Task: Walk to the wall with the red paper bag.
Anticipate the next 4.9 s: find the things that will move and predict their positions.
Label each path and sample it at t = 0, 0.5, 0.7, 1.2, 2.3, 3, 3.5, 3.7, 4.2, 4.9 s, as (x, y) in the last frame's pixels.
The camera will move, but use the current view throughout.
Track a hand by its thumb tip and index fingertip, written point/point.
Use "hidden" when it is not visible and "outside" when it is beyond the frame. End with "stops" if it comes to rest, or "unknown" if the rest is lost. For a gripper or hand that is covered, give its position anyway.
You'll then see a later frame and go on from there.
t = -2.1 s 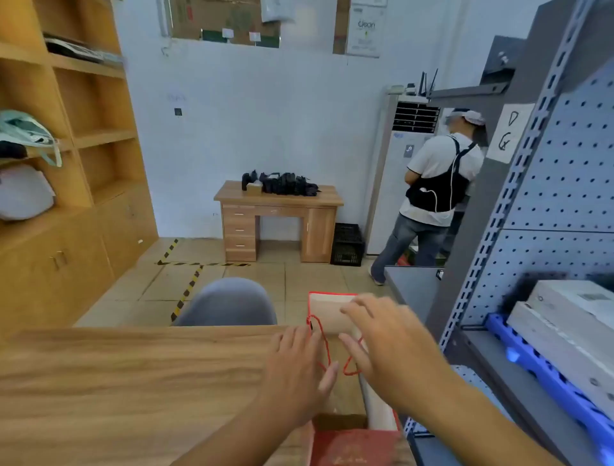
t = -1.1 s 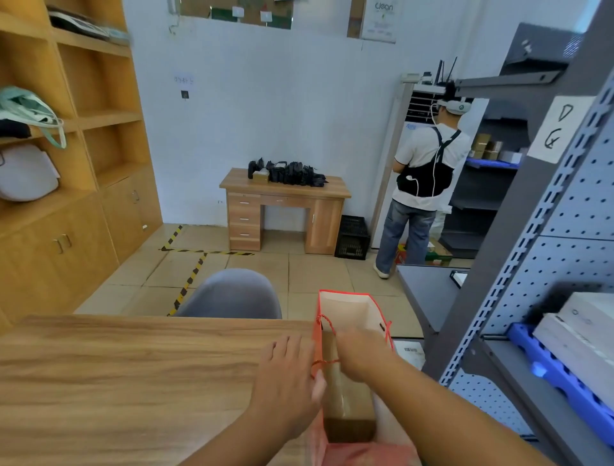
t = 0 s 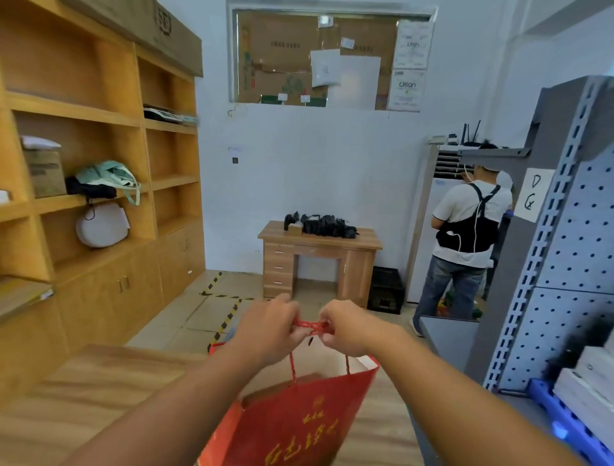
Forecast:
red paper bag: (293, 413) (230, 435) outside outside hidden outside outside outside outside outside
left hand: (304, 321)/(294, 322) (208, 359)/(201, 351) (145, 397)/(135, 394) outside unknown
right hand: (321, 334)/(328, 336) (250, 339)/(259, 344) (203, 363)/(212, 363) outside unknown

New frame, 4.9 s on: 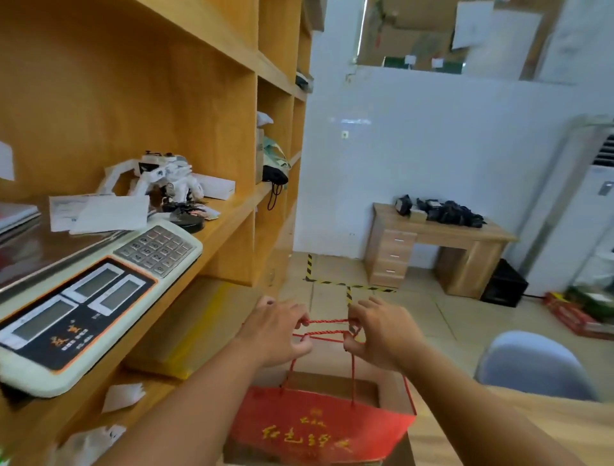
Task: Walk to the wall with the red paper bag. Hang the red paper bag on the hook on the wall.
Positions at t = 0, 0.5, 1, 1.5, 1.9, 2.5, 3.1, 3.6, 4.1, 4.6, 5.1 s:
red paper bag: (321, 408) (341, 321) (338, 269) (334, 227) (342, 210) (344, 187) (342, 173) (348, 164) (343, 161) (342, 155) (344, 149)
left hand: (313, 334)/(307, 323) (336, 271)/(332, 268) (332, 236)/(331, 236) (329, 207)/(325, 209) (338, 196)/(335, 197) (337, 190)/(336, 189) (340, 171)/(341, 170) (343, 165)/(343, 164) (339, 165)/(338, 162) (339, 153)/(339, 153) (342, 138)/(341, 137)
right hand: (341, 332)/(350, 323) (358, 272)/(363, 269) (350, 233)/(353, 233) (343, 207)/(346, 205) (349, 196)/(351, 196) (347, 182)/(351, 184) (346, 169)/(348, 169) (347, 163)/(350, 163) (346, 158)/(347, 159) (346, 152)/(346, 152) (348, 137)/(349, 137)

